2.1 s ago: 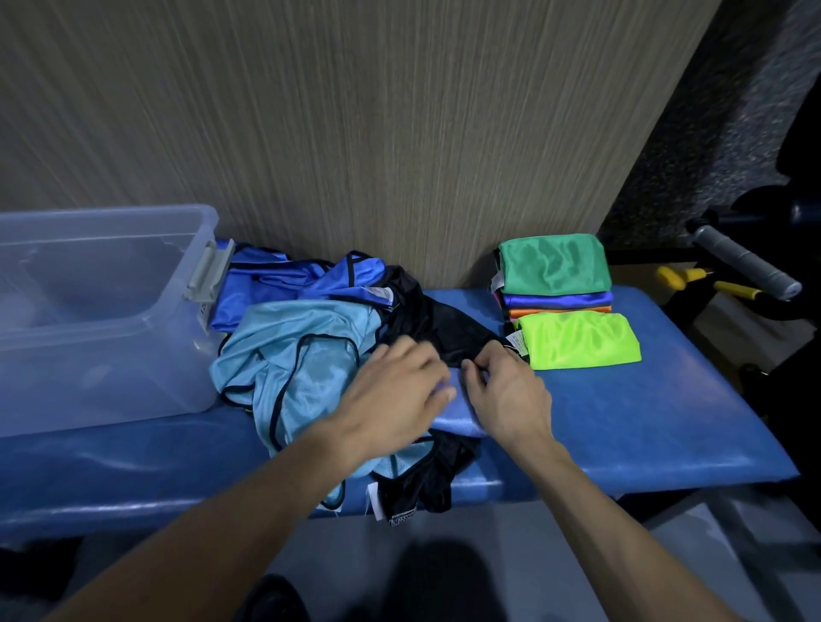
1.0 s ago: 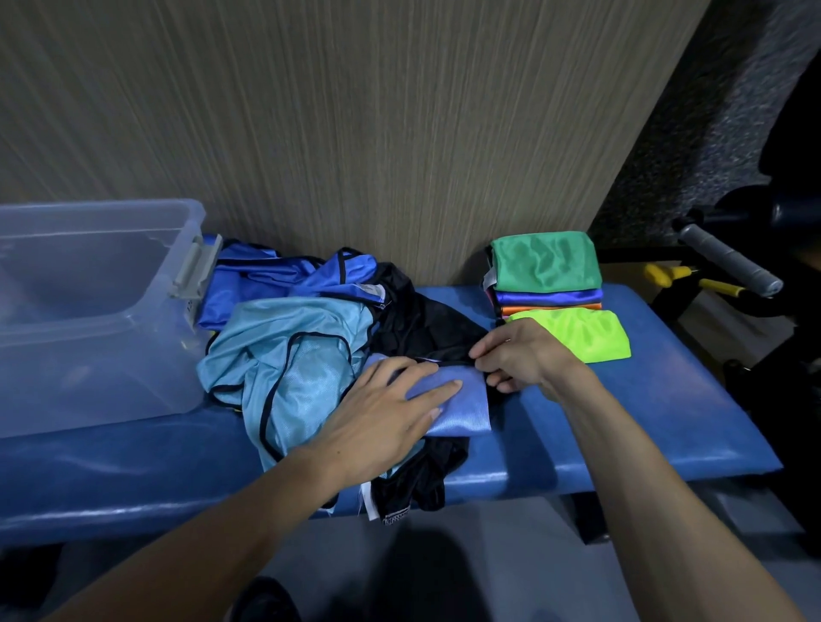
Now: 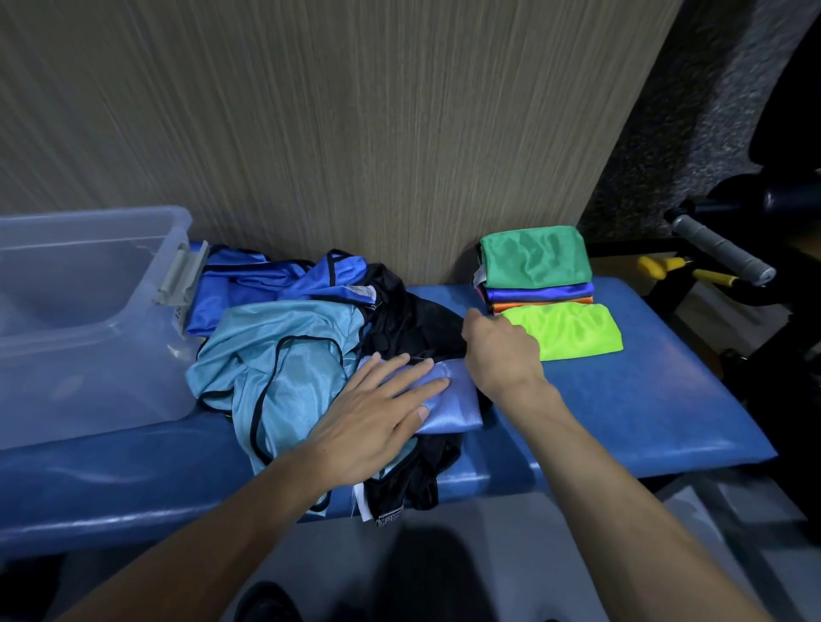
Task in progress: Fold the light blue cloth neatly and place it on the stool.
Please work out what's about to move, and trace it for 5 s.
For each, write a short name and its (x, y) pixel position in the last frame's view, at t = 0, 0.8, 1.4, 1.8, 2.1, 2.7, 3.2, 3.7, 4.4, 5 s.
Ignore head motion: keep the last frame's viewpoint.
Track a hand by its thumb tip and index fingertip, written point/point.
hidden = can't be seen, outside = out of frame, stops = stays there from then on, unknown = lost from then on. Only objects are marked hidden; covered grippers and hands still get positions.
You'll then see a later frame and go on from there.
light blue satin cloth: (439, 398) (441, 399) (436, 390) (436, 393) (418, 390) (431, 374) (550, 333) (551, 324) (558, 333) (537, 338)
left hand: (419, 404)/(442, 375) (422, 407)/(438, 369) (416, 399)/(427, 357) (414, 402)/(430, 358) (392, 392)/(412, 333) (419, 321)/(427, 331) (535, 287)/(527, 301) (525, 292)/(533, 282) (562, 338)/(562, 313) (556, 273)/(559, 253)
right hand: (478, 333)/(475, 325) (457, 360)/(487, 396) (438, 346)/(450, 375) (439, 350)/(449, 373) (428, 349)/(454, 360) (457, 322)/(475, 330) (584, 284)/(582, 301) (592, 283)/(602, 303) (591, 290)/(596, 300) (563, 301)/(559, 270)

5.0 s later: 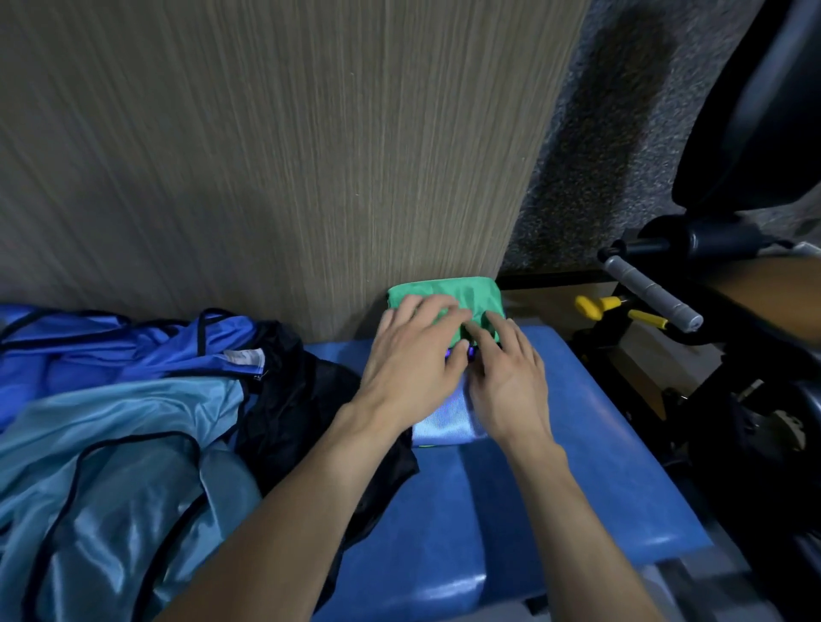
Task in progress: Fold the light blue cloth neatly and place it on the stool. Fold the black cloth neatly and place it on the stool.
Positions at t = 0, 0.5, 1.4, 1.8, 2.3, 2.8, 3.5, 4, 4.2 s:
light blue satin cloth: (452, 413) (452, 413) (452, 413) (481, 393) (469, 404) (463, 440) stops
black cloth: (305, 423) (305, 423) (305, 423) (305, 423) (305, 423) (324, 491) (245, 386) (197, 402) (228, 452)
left hand: (462, 340)/(468, 314) (456, 321)/(460, 287) (480, 432)/(492, 374) (446, 432)/(466, 376) (461, 436)/(464, 374) (402, 472)/(390, 389) (198, 341)/(191, 348) (120, 328)/(110, 329) (153, 378)/(193, 376)
right hand: (479, 364)/(475, 328) (476, 354)/(476, 312) (472, 345)/(498, 306) (505, 346)/(524, 323) (490, 382)/(479, 363) (466, 398)/(482, 366) (395, 413)/(411, 368) (289, 452)/(257, 433) (348, 412)/(321, 412)

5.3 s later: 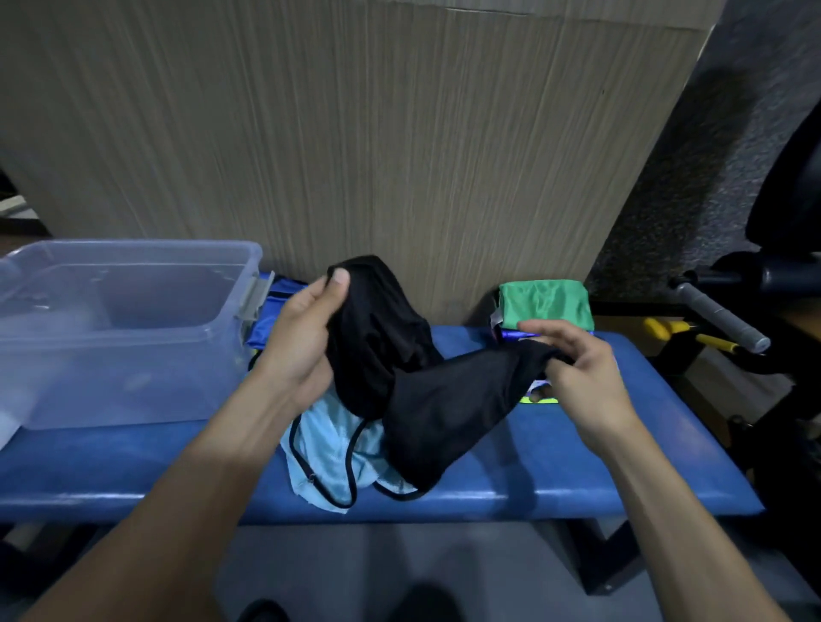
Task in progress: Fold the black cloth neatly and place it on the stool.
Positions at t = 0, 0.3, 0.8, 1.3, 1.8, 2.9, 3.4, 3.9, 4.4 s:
black cloth: (417, 382) (433, 387) (442, 242) (440, 410) (414, 399) (411, 424) (416, 431) (420, 443) (399, 437)
left hand: (349, 276)/(374, 277) (466, 404)/(472, 349) (419, 156)/(417, 143) (379, 265)/(379, 258) (379, 373)/(388, 378) (340, 346)/(332, 320) (354, 338)/(353, 337) (359, 359)/(381, 351) (324, 320)/(317, 319)
right hand: (546, 371)/(519, 328) (478, 361)/(468, 329) (418, 402)/(427, 364) (461, 362)/(449, 366) (470, 385)/(466, 369) (489, 363)/(495, 385) (469, 358)/(458, 320) (373, 436)/(370, 388) (416, 399)/(415, 374)

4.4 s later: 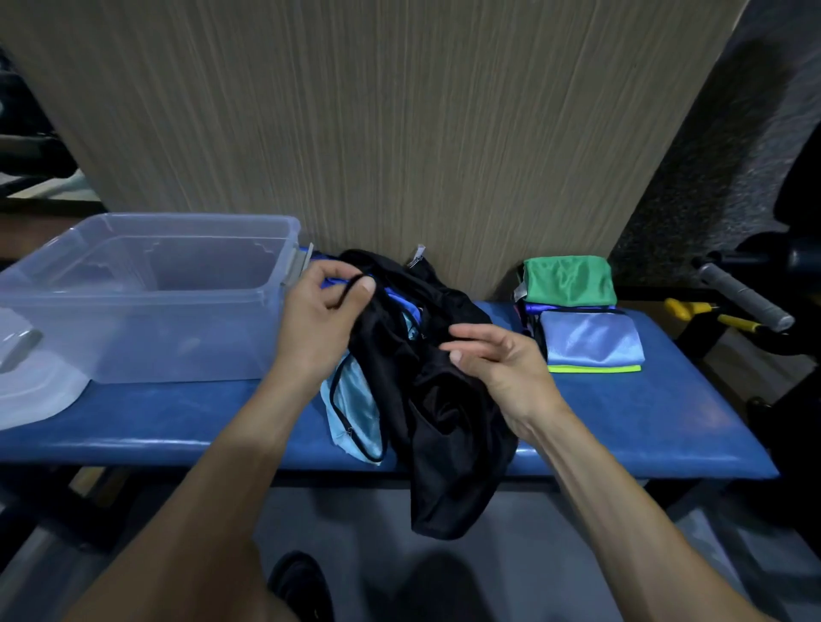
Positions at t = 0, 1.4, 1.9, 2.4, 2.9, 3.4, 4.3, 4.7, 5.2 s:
black cloth: (434, 391) (441, 330) (415, 346) (406, 362) (409, 370) (415, 281) (462, 291) (462, 277) (374, 69)
left hand: (368, 281)/(361, 280) (424, 127)/(406, 158) (432, 181)/(440, 186) (456, 228)/(438, 190) (430, 217)/(455, 200) (394, 136)/(361, 91) (422, 254)/(398, 267) (356, 304)/(350, 316) unknown
right hand: (450, 357)/(449, 334) (499, 151)/(521, 182) (461, 168)/(480, 196) (471, 205)/(420, 208) (439, 219)/(443, 185) (451, 16)/outside outside outside outside

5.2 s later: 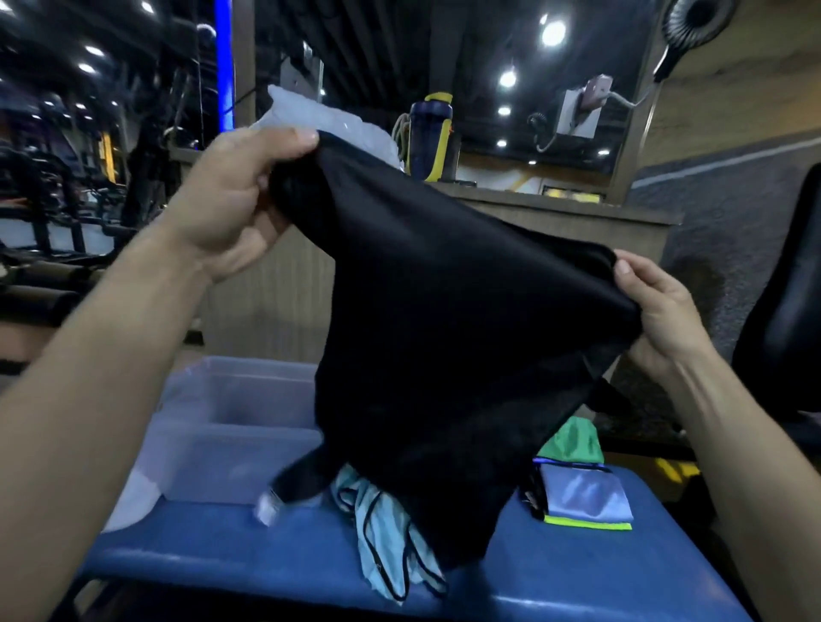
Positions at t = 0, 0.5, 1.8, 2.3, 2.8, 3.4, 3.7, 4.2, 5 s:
black cloth: (449, 346) (396, 442) (451, 453) (451, 460) (440, 461) (446, 499) (451, 509) (452, 503) (451, 519)
left hand: (312, 143)/(333, 143) (300, 248)/(301, 258) (343, 297)/(329, 304) (340, 316)/(324, 316) (338, 335)/(335, 319) (455, 363)/(451, 353) (465, 360)/(458, 348) (469, 341)/(471, 335) (480, 371)/(488, 348)
right hand: (613, 267)/(607, 258) (561, 332)/(565, 331) (607, 309)/(600, 310) (608, 334)/(633, 350) (579, 359)/(583, 353) (471, 364)/(477, 356) (473, 362)/(477, 359) (466, 356)/(482, 346) (484, 364)/(489, 356)

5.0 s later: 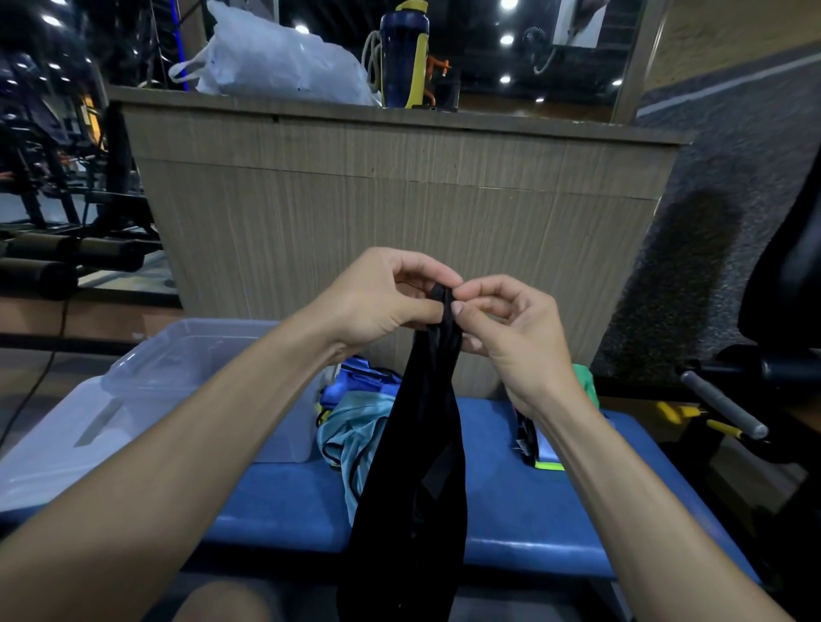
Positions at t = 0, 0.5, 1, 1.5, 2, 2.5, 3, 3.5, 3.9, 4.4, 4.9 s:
black cloth: (416, 475) (428, 472) (420, 457) (417, 448) (418, 456) (463, 434) (540, 458) (507, 450) (488, 442) (453, 450) (484, 465)
left hand: (447, 317)/(456, 291) (439, 324)/(457, 288) (437, 286)/(459, 248) (435, 271)/(450, 234) (441, 270)/(453, 252) (400, 319)/(419, 296) (462, 374)/(470, 356) (485, 413)/(490, 399) (433, 283)/(448, 263) (440, 259)/(443, 251) (441, 284)/(417, 283)
right hand: (453, 309)/(458, 300) (458, 306)/(464, 295) (461, 271)/(464, 257) (467, 276)/(462, 255) (450, 264)/(462, 255) (529, 295)/(519, 281) (561, 269)/(547, 257) (554, 263)/(555, 251) (553, 290)/(559, 272) (569, 307)/(556, 293) (562, 313)/(560, 301)

